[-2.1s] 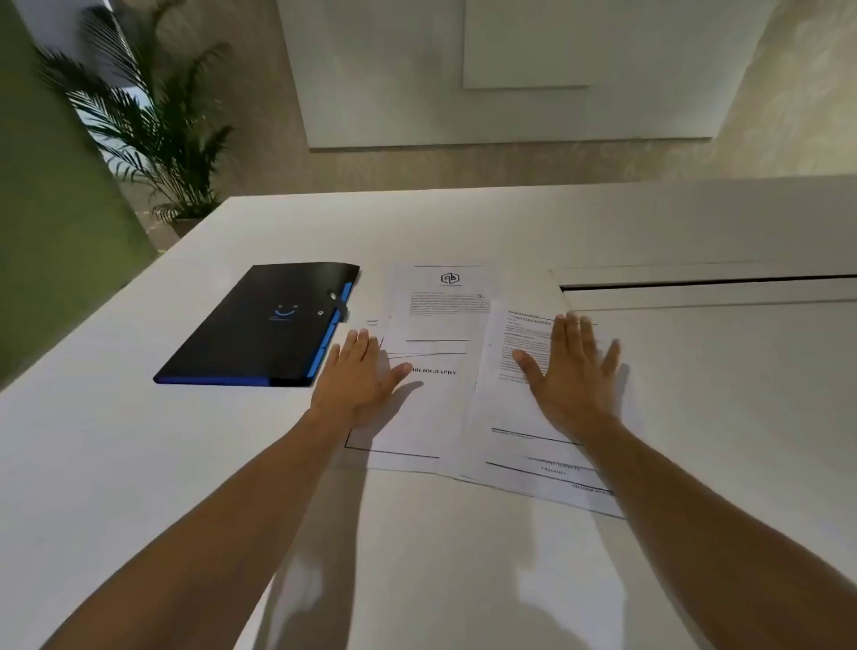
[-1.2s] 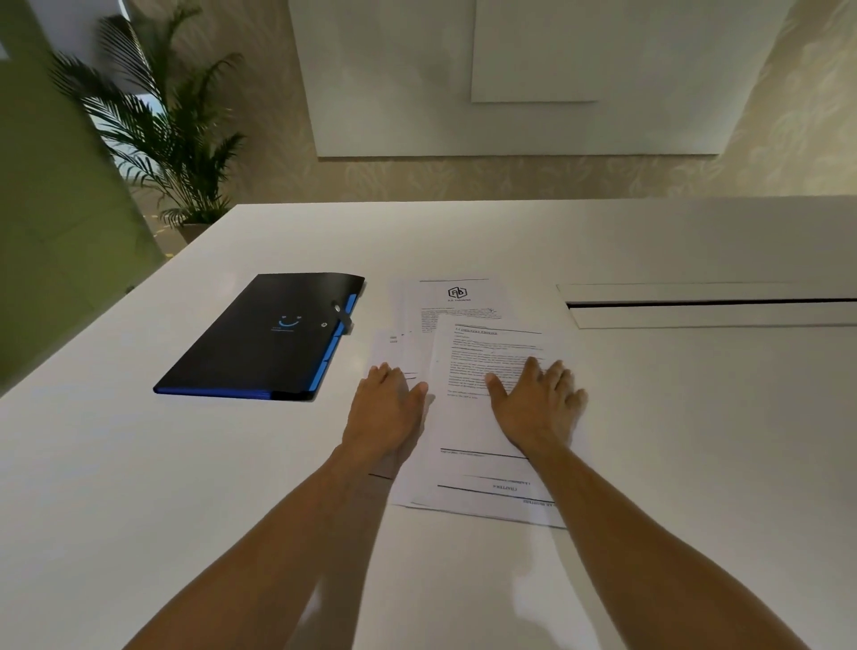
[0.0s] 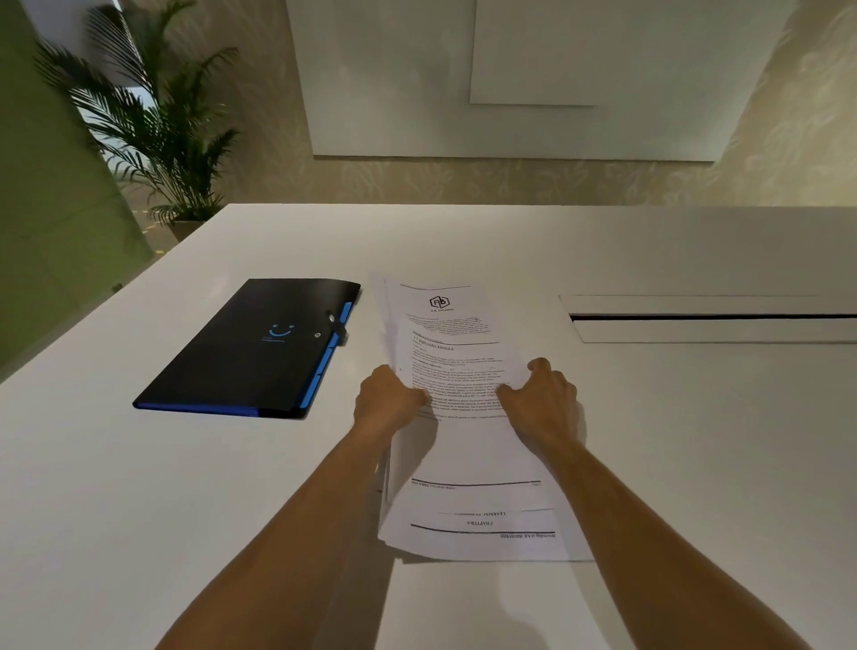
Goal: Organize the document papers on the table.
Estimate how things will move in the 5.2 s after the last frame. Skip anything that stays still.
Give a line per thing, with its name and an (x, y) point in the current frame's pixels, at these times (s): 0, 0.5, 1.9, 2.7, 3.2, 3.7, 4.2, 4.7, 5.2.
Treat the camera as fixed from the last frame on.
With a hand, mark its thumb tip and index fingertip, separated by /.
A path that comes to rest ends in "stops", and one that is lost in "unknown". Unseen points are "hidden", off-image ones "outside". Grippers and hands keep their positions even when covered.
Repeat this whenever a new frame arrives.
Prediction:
stack of white printed papers: (465, 415) (462, 409) (464, 408) (453, 412) (455, 406) (456, 395) (472, 314) (479, 268) (476, 293)
left hand: (432, 390)/(412, 382) (432, 390)/(402, 365) (433, 369)/(398, 337) (415, 385)/(398, 367) (417, 375)/(398, 358) (416, 367)/(403, 340) (423, 308)/(403, 274) (428, 247)/(388, 204) (429, 274)/(398, 239)
right hand: (505, 384)/(531, 369) (508, 389)/(526, 368) (509, 389)/(527, 370) (462, 315)/(484, 306) (464, 324)/(487, 351) (505, 328)/(535, 322) (521, 319)/(519, 298) (524, 259)/(542, 227) (523, 296)/(552, 248)

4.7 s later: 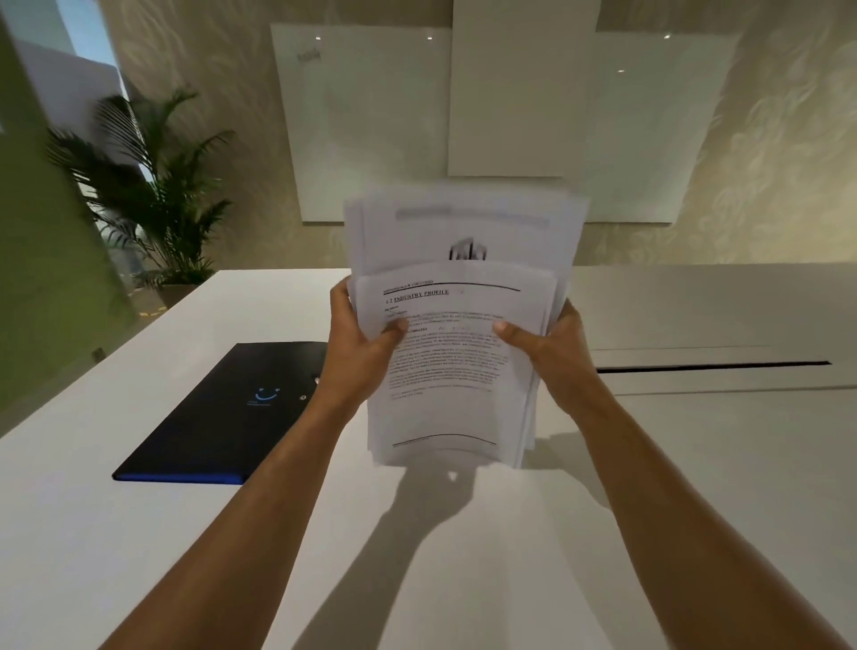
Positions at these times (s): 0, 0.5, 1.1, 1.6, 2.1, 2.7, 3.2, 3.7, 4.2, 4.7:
stack of white printed papers: (453, 335) (451, 357) (450, 362) (451, 365) (451, 364) (451, 367) (458, 362) (452, 338) (468, 367) (451, 368)
left hand: (407, 317)/(370, 281) (408, 340)/(380, 310) (398, 324)/(363, 280) (398, 301)/(389, 263) (394, 323)/(361, 275) (386, 345)/(383, 323) (404, 336)/(396, 321) (409, 354)/(391, 333) (372, 375)/(351, 356) (365, 350)/(343, 335)
right hand: (493, 326)/(508, 297) (495, 358)/(517, 315) (502, 348)/(537, 294) (511, 308)/(528, 261) (510, 338)/(535, 294) (506, 362)/(519, 335) (503, 367)/(525, 336) (517, 390)/(528, 366) (541, 376)/(542, 360) (529, 364)/(551, 327)

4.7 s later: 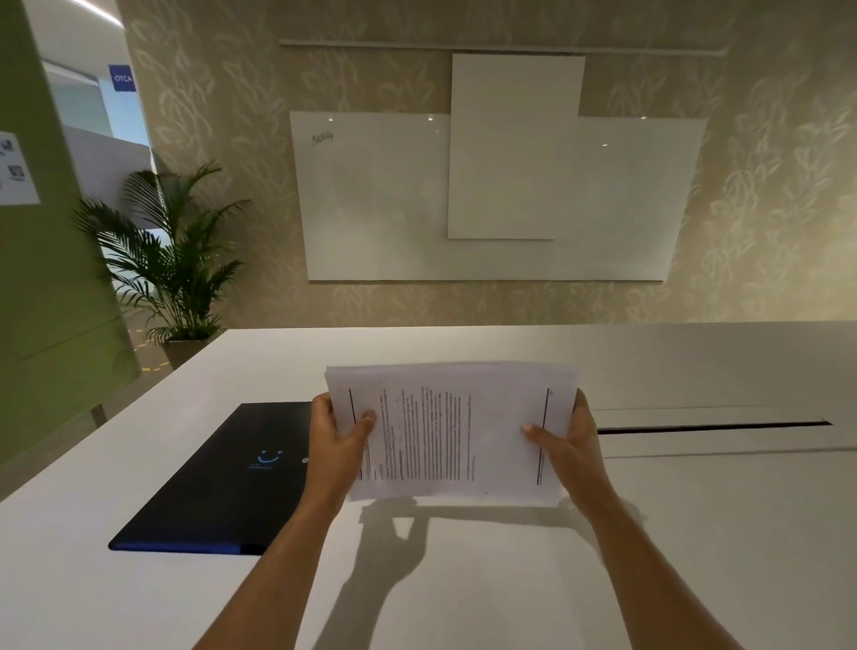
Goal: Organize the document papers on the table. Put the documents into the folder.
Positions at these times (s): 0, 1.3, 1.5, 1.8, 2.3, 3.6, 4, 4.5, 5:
stack of white printed papers: (453, 433) (450, 448) (461, 452) (469, 439) (446, 422) (445, 490) (445, 521) (438, 528) (443, 520)
left hand: (369, 414)/(349, 399) (369, 442)/(353, 425) (373, 435)/(357, 422) (371, 448)/(368, 449) (410, 416)/(391, 405) (405, 477)/(382, 453) (407, 491)/(393, 485) (377, 491)/(359, 480) (305, 486)/(295, 469)
right hand: (528, 428)/(547, 392) (520, 450)/(526, 428) (533, 449)/(536, 432) (541, 461)/(544, 443) (498, 479)/(512, 455) (492, 493)/(489, 464) (483, 520)/(485, 497) (480, 506)/(493, 487) (333, 461)/(347, 433)

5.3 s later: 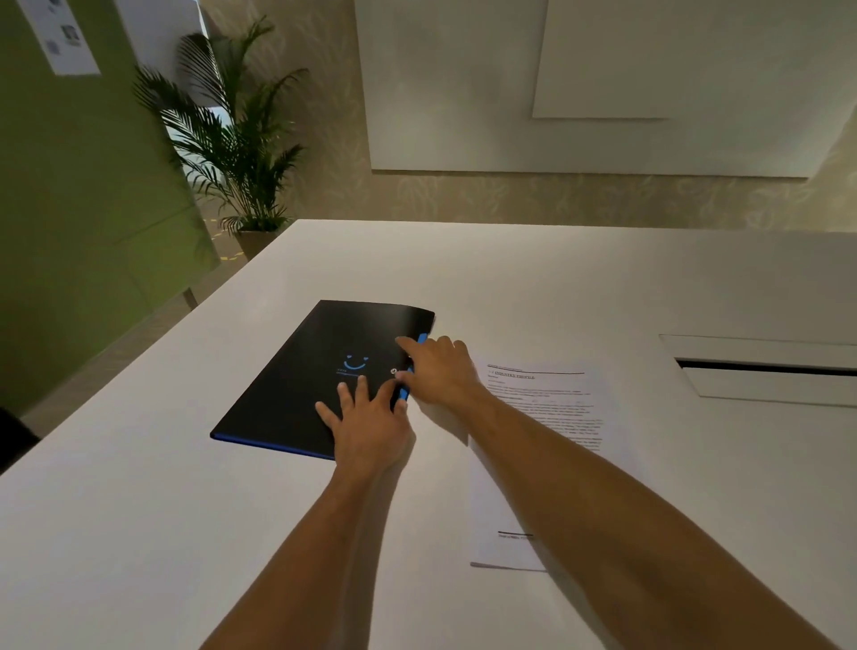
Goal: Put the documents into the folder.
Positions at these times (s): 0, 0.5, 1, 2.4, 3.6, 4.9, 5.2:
stack of white printed papers: (552, 449) (552, 449) (552, 449) (555, 456) (552, 452) (587, 341) (535, 373)
black and blue smiley folder: (335, 375) (338, 381) (344, 379) (375, 407) (375, 408) (395, 410) (422, 411)
left hand: (398, 396)/(392, 376) (405, 397)/(390, 375) (410, 390)/(411, 364) (423, 397)/(419, 396) (474, 438)/(437, 418) (444, 399)/(441, 405) (473, 390)/(468, 395)
right hand: (398, 365)/(403, 338) (421, 366)/(425, 347) (436, 353)/(432, 346) (578, 400)/(609, 384) (605, 430)/(634, 418) (654, 337)/(667, 317) (589, 355)/(597, 336)

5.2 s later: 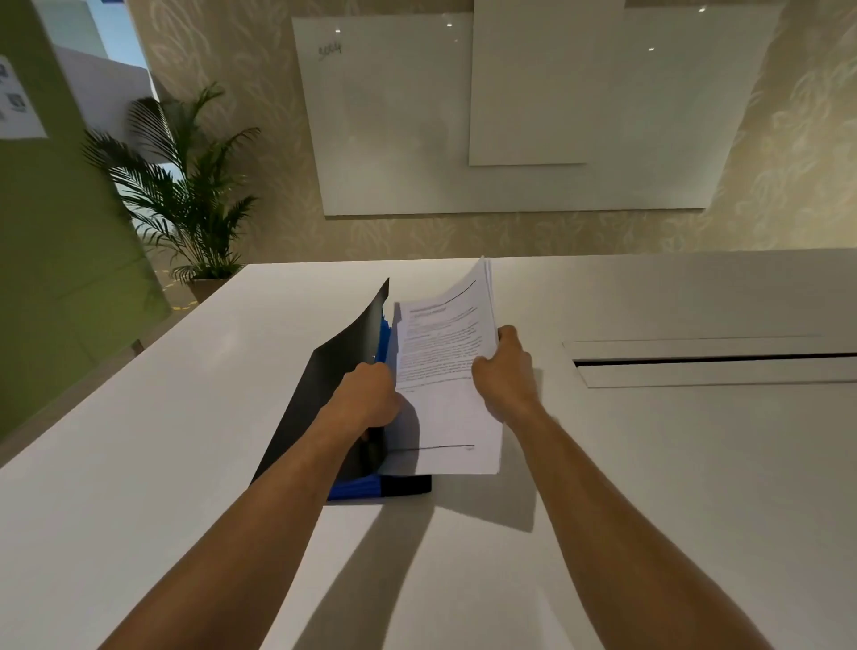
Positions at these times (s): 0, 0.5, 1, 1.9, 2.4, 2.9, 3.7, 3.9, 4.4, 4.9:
stack of white printed papers: (442, 375) (444, 392) (461, 466) hidden hidden hidden hidden hidden hidden hidden
black and blue smiley folder: (340, 409) (362, 412) (405, 417) (421, 429) (421, 430) (421, 431) (424, 430) (428, 431) (473, 397) (500, 325)
left hand: (391, 393)/(384, 396) (420, 398)/(412, 404) (451, 390)/(448, 391) (504, 435)/(474, 431) (472, 432)/(472, 405) (474, 434)/(472, 405) (401, 432)/(366, 411) (388, 422)/(355, 406) (417, 399)/(404, 377) (467, 334)/(457, 332)
right hand: (478, 355)/(484, 340) (455, 356)/(463, 348) (446, 387)/(454, 379) (497, 399)/(506, 395) (480, 421)/(478, 406) (475, 427)/(477, 407) (478, 442)/(503, 449) (479, 448)/(503, 451) (533, 419)/(544, 395) (553, 340)/(561, 323)

